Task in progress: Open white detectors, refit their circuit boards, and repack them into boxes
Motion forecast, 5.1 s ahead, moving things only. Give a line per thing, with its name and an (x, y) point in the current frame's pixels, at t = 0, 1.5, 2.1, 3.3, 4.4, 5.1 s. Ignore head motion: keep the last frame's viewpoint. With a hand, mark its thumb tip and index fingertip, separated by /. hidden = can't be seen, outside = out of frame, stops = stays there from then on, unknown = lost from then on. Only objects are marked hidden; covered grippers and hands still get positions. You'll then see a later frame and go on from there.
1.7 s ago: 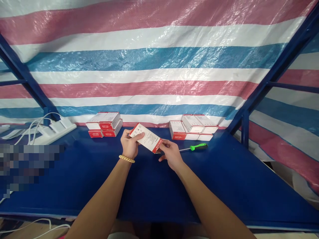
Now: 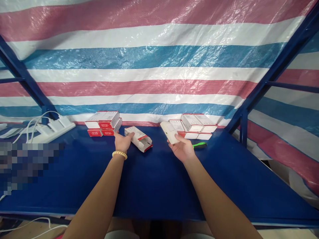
red and white cardboard box: (139, 139) (128, 140) stops
white detector base with circuit board: (170, 133) (162, 140) (163, 141) (145, 133) (159, 137) (165, 143)
white detector cover: (169, 131) (162, 139) (163, 141) (145, 131) (159, 137) (165, 140)
left hand: (133, 132)/(121, 128) (160, 142)/(161, 133) (159, 142)/(160, 134) (138, 137)/(143, 126) (163, 143)/(153, 131) (167, 152)/(163, 136)
right hand: (174, 135)/(172, 131) (161, 140)/(164, 131) (170, 131)/(168, 137) (207, 127)/(205, 134) (165, 136)/(170, 134) (168, 134)/(167, 133)

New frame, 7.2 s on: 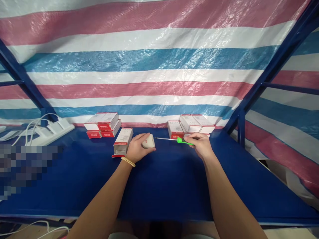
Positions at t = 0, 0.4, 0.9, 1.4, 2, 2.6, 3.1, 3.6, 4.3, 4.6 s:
green-handled screwdriver: (179, 140) (178, 141) (177, 142) (174, 145) (173, 143) (173, 143) (171, 140) (171, 142) (172, 144) (173, 144)
left hand: (154, 148)/(150, 133) (155, 148)/(151, 134) (155, 149)/(151, 134) (154, 154)/(152, 141) (155, 153)/(152, 141) (155, 155)/(152, 142) (154, 153)/(150, 140) stops
right hand: (184, 137)/(188, 138) (182, 138)/(186, 139) (182, 139)/(186, 140) (179, 141)/(184, 142) (184, 134)/(188, 135) (183, 132)/(186, 138) (184, 137)/(185, 131) (182, 133)/(182, 137) (184, 131)/(184, 138) (183, 136)/(186, 133)

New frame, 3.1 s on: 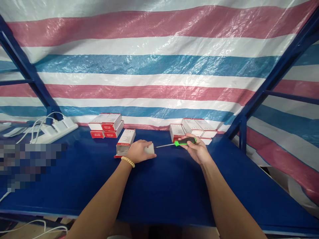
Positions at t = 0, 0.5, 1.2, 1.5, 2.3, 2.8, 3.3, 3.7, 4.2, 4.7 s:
right hand: (187, 141)/(187, 135) (184, 137)/(184, 140) (186, 134)/(186, 142) (186, 140)/(188, 137) (187, 142)/(187, 136) (186, 136)/(186, 140) (190, 135)/(186, 137) (187, 142)/(189, 136) (186, 136)/(186, 141) (191, 144)/(190, 134)

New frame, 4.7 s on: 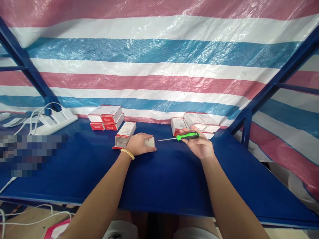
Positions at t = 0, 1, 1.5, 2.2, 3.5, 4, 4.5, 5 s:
white detector base with circuit board: (150, 143) (151, 146) (153, 147) (150, 143) (166, 144) (163, 150) (164, 153) (165, 152)
white detector cover: (150, 141) (151, 144) (151, 143) (150, 141) (166, 141) (163, 148) (164, 151) (165, 150)
left hand: (156, 149)/(153, 137) (157, 152)/(154, 138) (158, 140)/(158, 142) (156, 148)/(152, 136) (153, 141)/(153, 137) (159, 157)/(162, 141) (161, 162)/(164, 146) (161, 161)/(163, 144)
right hand: (192, 138)/(192, 128) (195, 137)/(196, 132) (193, 137)/(194, 131) (185, 140)/(190, 135) (165, 146)/(168, 139) (162, 156)/(161, 144) (163, 160)/(161, 147) (164, 159)/(161, 146)

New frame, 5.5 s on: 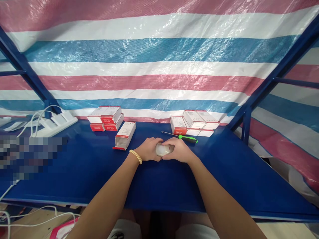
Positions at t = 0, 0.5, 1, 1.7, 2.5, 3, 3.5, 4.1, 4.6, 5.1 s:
white detector cover: (164, 149) (164, 138) (165, 141) (145, 133) (144, 131) (140, 132) stops
green-handled screwdriver: (181, 137) (181, 137) (181, 137) (181, 137) (181, 137) (180, 139) (186, 139) (177, 135) (175, 136) (176, 130)
left hand: (161, 160)/(163, 143) (161, 141)/(161, 133) (163, 148)/(163, 133) (147, 137)/(141, 135) (146, 136)/(144, 131) (149, 138)/(154, 137) (158, 153)/(160, 148) (154, 138)/(154, 129) (151, 135)/(154, 132) (154, 140)/(155, 144)
right hand: (164, 158)/(161, 145) (166, 138)/(166, 135) (170, 133)/(171, 140) (183, 138)/(183, 134) (184, 139)/(183, 137) (182, 140)/(184, 137) (171, 142)/(170, 139) (181, 138)/(180, 135) (180, 138)/(179, 136) (183, 129)/(188, 127)

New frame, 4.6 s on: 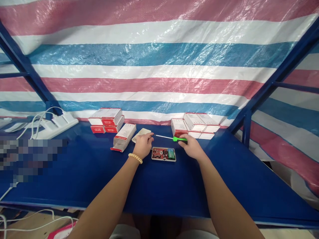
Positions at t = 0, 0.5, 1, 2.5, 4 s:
white detector base with circuit board: (163, 154) (163, 154) (163, 154) (171, 156) (170, 155)
green-handled screwdriver: (175, 139) (176, 133) (179, 137) (182, 138) (164, 138)
left hand: (152, 138)/(155, 135) (154, 142)/(155, 147) (154, 150)/(155, 144) (168, 166)/(164, 152) (168, 164)/(163, 151)
right hand: (180, 141)/(179, 138) (183, 132)/(188, 130) (187, 129)/(192, 123) (188, 130)/(196, 117) (154, 122)/(163, 128)

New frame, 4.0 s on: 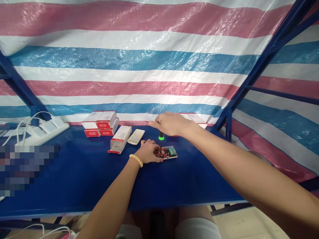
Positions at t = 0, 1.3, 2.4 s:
right hand: (151, 124)/(159, 128) (160, 130)/(166, 134) (159, 132)/(159, 131)

